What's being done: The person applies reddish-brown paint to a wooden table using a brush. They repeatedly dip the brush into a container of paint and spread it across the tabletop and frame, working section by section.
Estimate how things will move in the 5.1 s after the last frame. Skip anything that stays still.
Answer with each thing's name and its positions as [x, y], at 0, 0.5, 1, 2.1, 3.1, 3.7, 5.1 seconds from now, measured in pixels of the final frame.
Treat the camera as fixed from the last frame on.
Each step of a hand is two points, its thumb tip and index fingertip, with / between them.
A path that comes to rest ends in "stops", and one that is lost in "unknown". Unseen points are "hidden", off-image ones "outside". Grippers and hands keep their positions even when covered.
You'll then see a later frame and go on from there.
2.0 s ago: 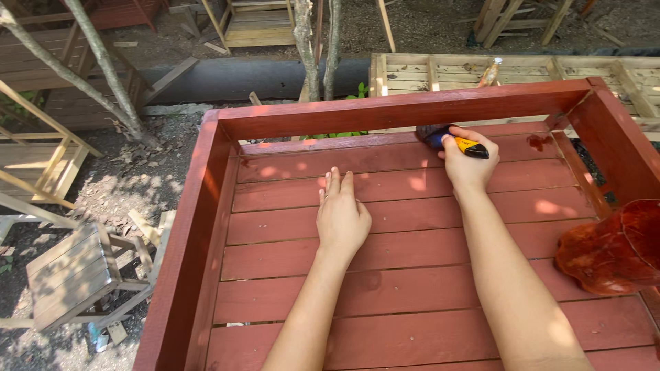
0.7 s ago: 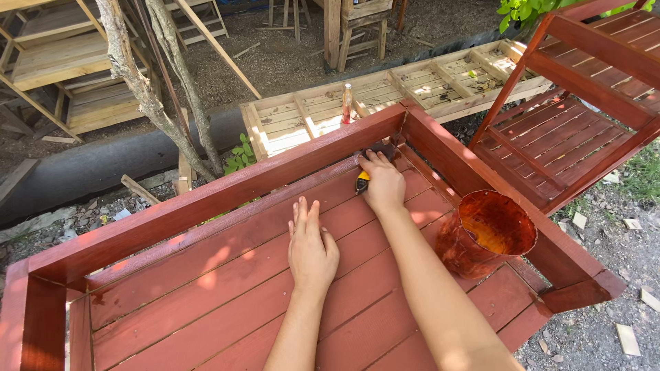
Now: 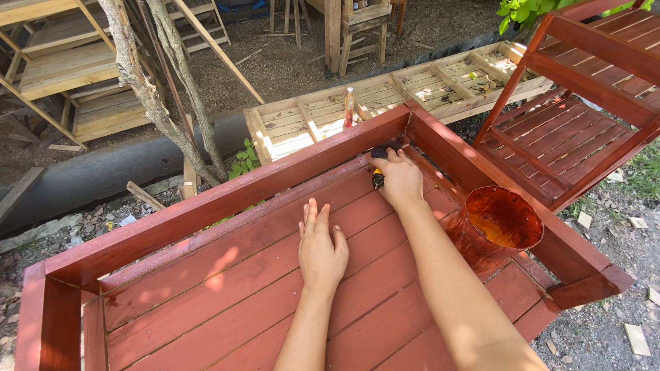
paintbrush with yellow, blue and black handle: [379, 166] [386, 159] [377, 168] [313, 195] [265, 212] [128, 266] [613, 156]
left hand: [333, 228]/[325, 206] [334, 228]/[324, 205] [332, 226]/[322, 203] [282, 241]/[251, 208] [225, 301]/[191, 274] [175, 341]/[133, 320] [487, 276]/[420, 207]
right hand: [382, 176]/[371, 160] [380, 162]/[378, 149] [378, 176]/[369, 166] [309, 203]/[305, 198] [263, 219]/[256, 215] [136, 274]/[120, 275] [605, 148]/[593, 145]

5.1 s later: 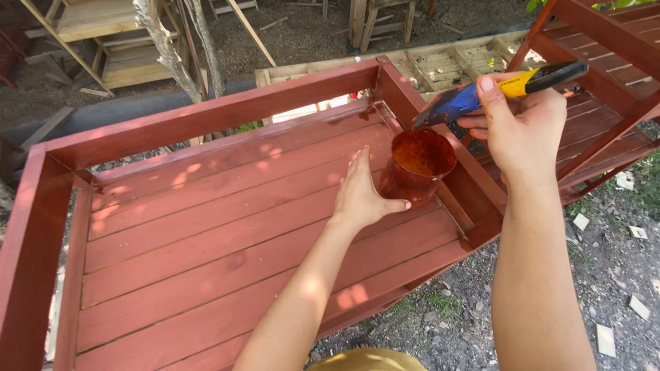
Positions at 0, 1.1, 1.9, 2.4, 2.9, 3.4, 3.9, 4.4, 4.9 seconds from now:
paintbrush with yellow, blue and black handle: [493, 91] [368, 159] [182, 225] [144, 244] [164, 215] [194, 146] [152, 143] [147, 137] [131, 149]
paint-stained cut plastic bottle container: [417, 168] [351, 170] [210, 222] [145, 247] [137, 269] [137, 251] [120, 230] [93, 224] [89, 227]
left hand: [405, 208]/[362, 146] [371, 206]/[322, 163] [225, 275]/[148, 248] [164, 306]/[72, 281] [164, 319]/[74, 293] [168, 283]/[91, 259] [164, 252]/[100, 236] [149, 239]/[72, 234] [152, 247]/[64, 251]
right hand: [482, 80]/[484, 82] [356, 169]/[363, 156] [169, 240]/[171, 225] [128, 249]/[120, 232] [156, 215]/[157, 192] [190, 138]/[194, 137] [145, 138]/[149, 137] [133, 134]/[136, 133] [122, 144]/[131, 141]

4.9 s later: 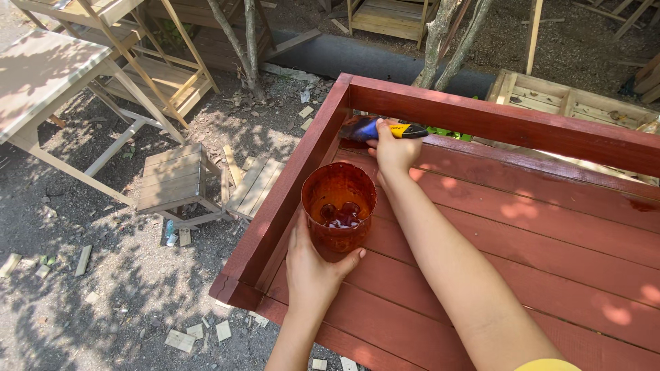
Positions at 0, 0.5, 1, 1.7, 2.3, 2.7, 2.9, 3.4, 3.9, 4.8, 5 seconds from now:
paintbrush with yellow, blue and black handle: [384, 130] [405, 136] [459, 154] outside [609, 254] [643, 265] outside [643, 247] [496, 191] [490, 178] [447, 147]
paint-stained cut plastic bottle container: [338, 209] [328, 220] stops
left hand: [361, 250]/[302, 205] [388, 265]/[380, 253] [420, 246]/[410, 211] [479, 264]/[474, 228] [470, 266]/[471, 234] [470, 267]/[471, 235] [473, 268]/[473, 236] [468, 264]/[465, 228] [448, 246]/[428, 208] [449, 243]/[422, 206] [449, 237]/[422, 200]
right hand: [382, 122]/[389, 121] [403, 128]/[416, 130] [456, 146]/[461, 146] outside [610, 265]/[627, 243] [642, 281]/[659, 254] outside [628, 250]/[647, 234] [490, 188]/[497, 174] [483, 178]/[491, 171] [439, 138]/[445, 135]

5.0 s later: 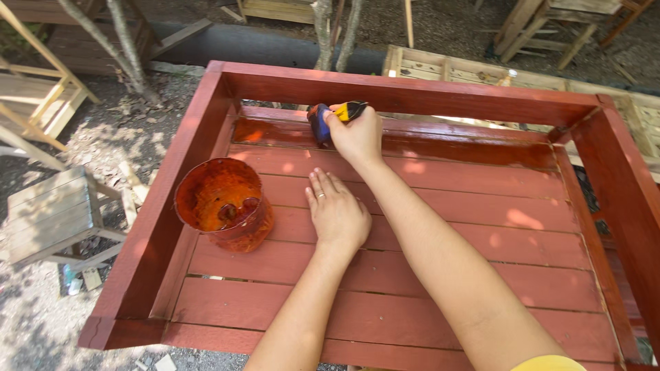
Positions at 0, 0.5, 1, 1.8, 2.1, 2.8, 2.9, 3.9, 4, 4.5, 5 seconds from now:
paintbrush with yellow, blue and black handle: [335, 117] [400, 122] [468, 133] [531, 152] [442, 131] [376, 127] [406, 131] [352, 118] [329, 119] [330, 123] [366, 120]
left hand: [355, 201]/[325, 172] [352, 197]/[322, 170] [355, 197]/[327, 170] [356, 202]/[329, 173] [353, 200]/[326, 173] [324, 186]/[290, 163] [325, 186]/[291, 163] [324, 185]/[289, 162] [322, 186]/[287, 164] [317, 185]/[282, 163] [317, 184]/[282, 162]
right hand: [325, 110]/[331, 106] [397, 117]/[401, 125] [464, 125]/[468, 127] [525, 150]/[536, 145] [438, 127]/[443, 124] [370, 120]/[373, 121] [397, 125]/[401, 126] [341, 116]/[343, 108] [324, 122]/[322, 109] [326, 130]/[321, 114] [358, 118]/[357, 111]

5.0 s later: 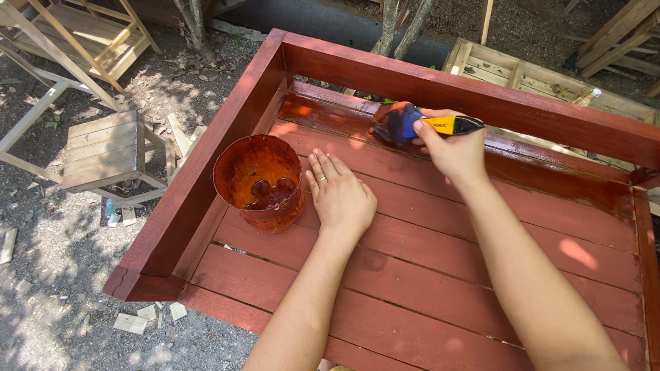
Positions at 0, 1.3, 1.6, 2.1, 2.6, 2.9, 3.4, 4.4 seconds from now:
paintbrush with yellow, blue and black handle: [426, 126] [347, 102] [363, 105] [338, 114] [400, 115] [502, 157] [641, 222] [506, 204]
left hand: [357, 183]/[325, 153] [349, 179]/[315, 151] [352, 178]/[318, 150] [351, 179]/[318, 150] [353, 182]/[323, 154] [373, 195]/[352, 161] [484, 253]/[474, 207] [435, 219]/[422, 175]
right hand: [417, 122]/[418, 114] [340, 94]/[354, 97] [354, 96]/[364, 105] [331, 110]/[338, 102] [395, 107]/[398, 108] [497, 151]/[500, 151] [641, 217]/[646, 216] [495, 209]/[495, 197]

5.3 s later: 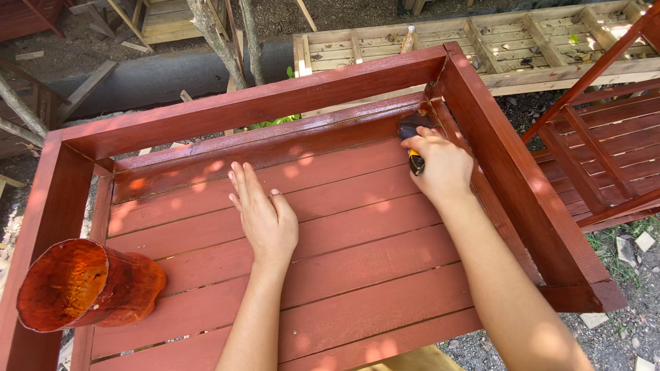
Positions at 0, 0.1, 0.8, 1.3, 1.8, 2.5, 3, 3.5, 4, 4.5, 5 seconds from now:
paintbrush with yellow, blue and black handle: [415, 145] [412, 148] [417, 145] [420, 135] [378, 157] [238, 168] [328, 161] [428, 204] [513, 226] [619, 240] [629, 257]
paint-stained cut plastic bottle container: [90, 285] [90, 285] [90, 285] [90, 285] [90, 285] [90, 285] [122, 247] [364, 219] [496, 252] [497, 240] [497, 240]
left hand: [273, 193]/[244, 164] [272, 194]/[243, 165] [279, 198]/[253, 168] [287, 201]/[269, 173] [293, 202]/[274, 175] [136, 280]/[13, 340] [175, 250]/[69, 260] [404, 250]/[325, 209] [528, 285]/[456, 236] [529, 272]/[457, 222] [520, 278]/[453, 226]
right hand: [413, 158]/[404, 146] [410, 158]/[403, 145] [410, 159]/[410, 145] [417, 143]/[411, 132] [373, 163]/[369, 153] [229, 168]/[228, 158] [323, 158]/[330, 144] [406, 206]/[409, 192] [498, 246]/[509, 232] [604, 241]/[615, 223] [607, 253]/[629, 243]

